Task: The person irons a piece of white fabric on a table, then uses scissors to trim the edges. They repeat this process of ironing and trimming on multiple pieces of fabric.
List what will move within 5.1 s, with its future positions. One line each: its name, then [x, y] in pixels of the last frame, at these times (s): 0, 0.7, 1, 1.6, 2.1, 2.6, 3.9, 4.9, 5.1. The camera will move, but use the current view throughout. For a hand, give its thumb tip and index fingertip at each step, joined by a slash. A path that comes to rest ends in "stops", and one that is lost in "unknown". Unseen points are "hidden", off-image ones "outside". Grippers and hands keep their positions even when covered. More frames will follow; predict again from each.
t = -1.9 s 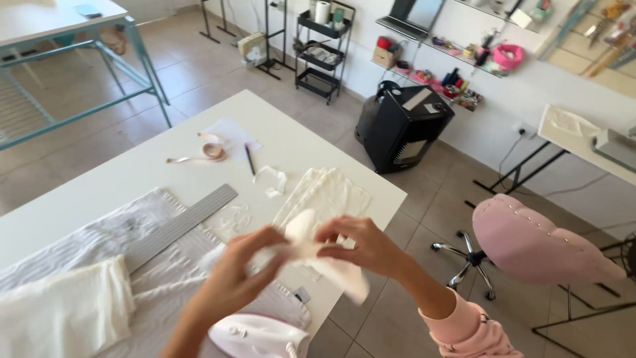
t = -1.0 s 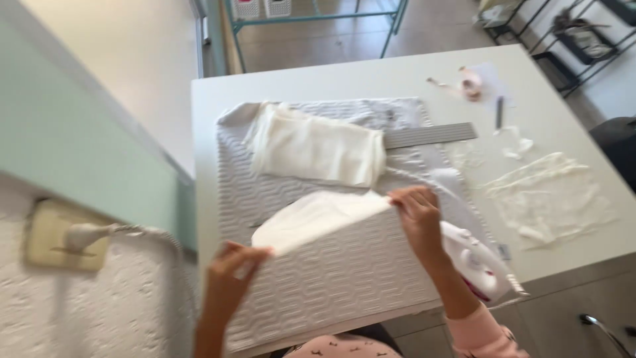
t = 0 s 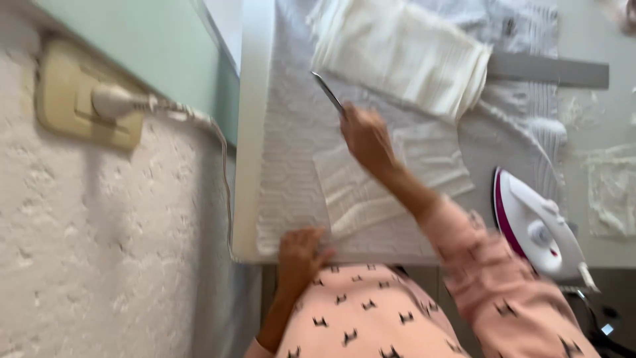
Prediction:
rectangular white fabric piece: [397, 169] [401, 168] [400, 172] [398, 171] [407, 171] [446, 159] stops
metal scissors: [336, 102] [365, 191] [365, 271] [358, 262] [411, 272] [607, 200] [635, 193] stops
left hand: [333, 244]/[321, 226] [331, 236]/[329, 235] [333, 236]/[331, 235] [330, 239]/[327, 236] [348, 239]/[347, 235] [570, 110]/[579, 110] outside [469, 65]/[470, 46] [337, 195]/[313, 187]
right hand: [340, 113]/[341, 114] [378, 188]/[354, 173] [362, 290]/[360, 279] [347, 279]/[353, 275] [400, 272]/[408, 258] [606, 214]/[635, 195] [628, 216]/outside [482, 204]/[473, 197] [468, 170]/[482, 156]

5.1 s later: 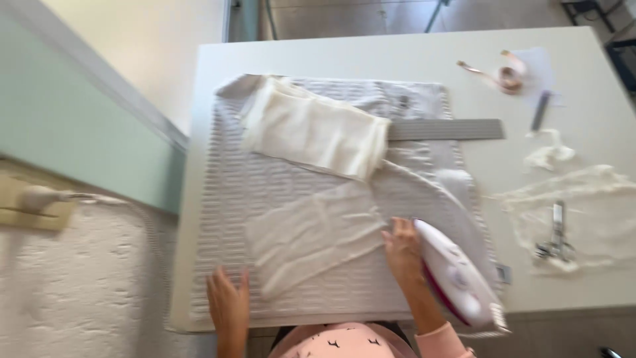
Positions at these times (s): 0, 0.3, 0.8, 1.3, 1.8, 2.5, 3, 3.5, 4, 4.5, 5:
rectangular white fabric piece: [314, 237] [305, 230] [283, 188] [287, 240] [296, 256] [287, 255] stops
white and magenta iron: [457, 275] [457, 275] [457, 275] [457, 275] [457, 275] [405, 283] [319, 241] [326, 271] [358, 258] [288, 250] [254, 261]
left hand: [250, 266]/[229, 261] [281, 291]/[265, 286] [229, 201]/[214, 198] [232, 277]/[231, 262] [240, 296]/[240, 282] [301, 242]/[299, 220] [273, 246]/[269, 222] [274, 248]/[266, 223] [272, 249]/[262, 221] [196, 253]/[186, 231] [184, 258]/[177, 235]
right hand: [384, 232]/[394, 218] [378, 230]/[386, 228] [370, 179]/[386, 163] [360, 254]/[365, 233] [374, 272]/[373, 250] [406, 289]/[415, 272] [308, 239]/[327, 240] [317, 252]/[338, 257] [357, 248]/[371, 253] [280, 249]/[297, 247] [237, 255]/[259, 251]

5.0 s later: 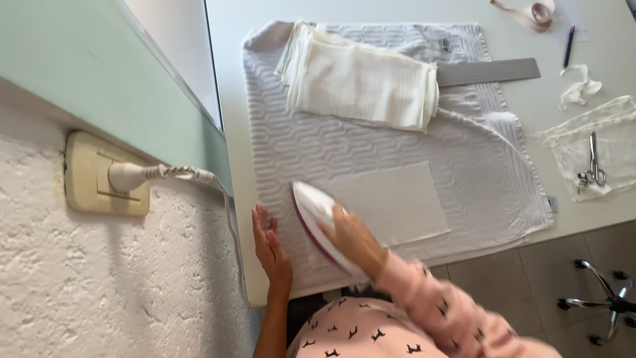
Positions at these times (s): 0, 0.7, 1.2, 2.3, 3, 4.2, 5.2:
rectangular white fabric piece: [376, 209] [376, 209] [376, 209] [376, 209] [376, 209] [376, 209] [383, 220]
white and magenta iron: [328, 227] [322, 240] [339, 231] [432, 222] [349, 234] [527, 188] [527, 188]
left hand: [269, 233]/[252, 211] [260, 236]/[242, 215] [281, 226]/[260, 207] [333, 211]/[322, 187] [311, 217]/[293, 192] outside [421, 181]/[423, 176]
right hand: [314, 223]/[331, 217] [314, 238]/[330, 231] [332, 226]/[350, 222] [427, 208]/[441, 218] [337, 238]/[349, 230] [595, 88]/[597, 92] [425, 204]/[442, 186]

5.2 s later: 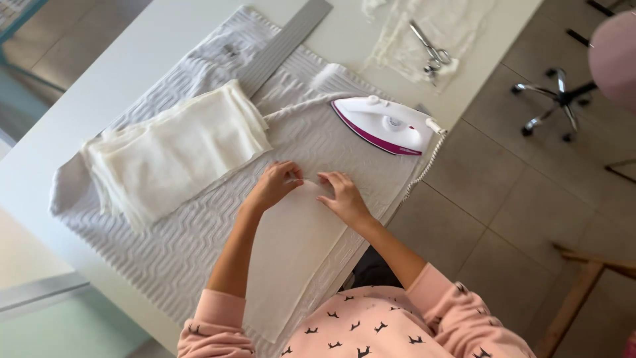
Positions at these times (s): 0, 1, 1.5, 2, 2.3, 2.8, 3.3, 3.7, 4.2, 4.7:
rectangular white fabric piece: [288, 254] [299, 225] [301, 222] [306, 219] [306, 221] [292, 215] [274, 215] stops
white and magenta iron: [386, 125] [386, 125] [386, 125] [386, 125] [386, 125] [386, 125] [389, 140] [409, 216] [389, 204] [362, 191]
left hand: [301, 186]/[298, 180] [304, 163]/[305, 162] [300, 163]/[305, 166] [297, 164]/[304, 166] [297, 169]/[304, 166] [351, 194]/[306, 167] [352, 196]/[305, 166] [351, 193]/[305, 164] [315, 182]/[298, 163] [306, 183]/[293, 162]
right hand: [319, 202]/[319, 177] [357, 200]/[360, 195] [360, 198]/[359, 199] [361, 199]/[360, 202] [361, 200]/[359, 201] [369, 193]/[361, 187] [386, 138]/[402, 143] [405, 216]/[422, 219] [387, 212]/[405, 209] [357, 196]/[373, 194]

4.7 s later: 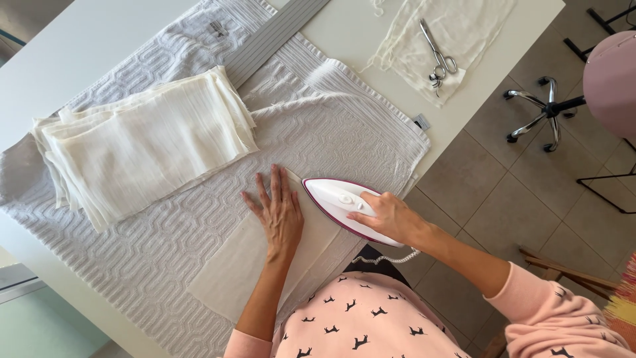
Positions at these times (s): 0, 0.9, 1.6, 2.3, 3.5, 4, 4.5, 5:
rectangular white fabric piece: [252, 249] [252, 249] [252, 249] [252, 249] [252, 249] [283, 257] [284, 240] [188, 356]
white and magenta iron: [354, 209] [336, 204] [367, 229] [324, 199] [385, 167] stops
left hand: [294, 192]/[282, 169] [282, 204]/[270, 181] [290, 200]/[288, 170] [277, 200]/[257, 177] [267, 236]/[264, 222] [293, 179]/[286, 168] [276, 151]/[280, 142] [196, 200]/[205, 198]
right hand: [349, 216]/[365, 213] [324, 207]/[342, 200] [361, 238]/[377, 231] [316, 201]/[335, 197] [354, 202]/[355, 195] [343, 215]/[349, 208] [343, 191]/[346, 185] [343, 186]/[341, 186]

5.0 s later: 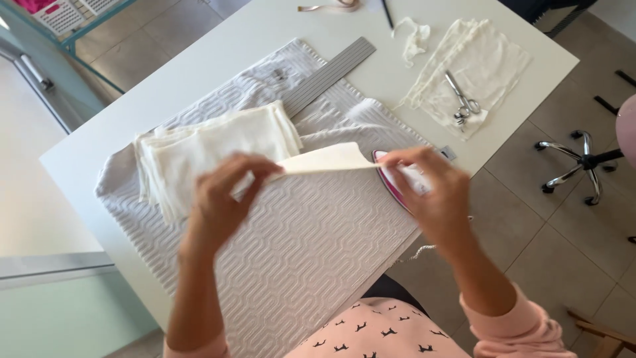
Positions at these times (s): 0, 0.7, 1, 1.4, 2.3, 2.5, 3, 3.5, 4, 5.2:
rectangular white fabric piece: [326, 159] [242, 281] [234, 291] [234, 287] [260, 278] [260, 276] [258, 272] stops
white and magenta iron: [405, 179] [405, 179] [405, 179] [405, 179] [405, 179] [405, 179] [405, 179] [405, 179] [401, 182] [330, 180]
left hand: [274, 173]/[282, 170] [247, 309]/[230, 292] [214, 325]/[201, 319] [244, 318]/[235, 316] [344, 273]/[343, 276] [347, 265]/[342, 268] [331, 231]/[328, 218] [331, 232]/[323, 214] [331, 234]/[320, 215] [340, 272]/[335, 276]
right hand: [383, 167]/[382, 164] [219, 234]/[212, 233] [201, 255]/[198, 256] [249, 219]/[247, 219] [326, 207]/[322, 209] [322, 210]/[317, 210] [320, 208]/[317, 205] [325, 172]/[331, 167] [405, 188]/[402, 177] [343, 184]/[339, 165]

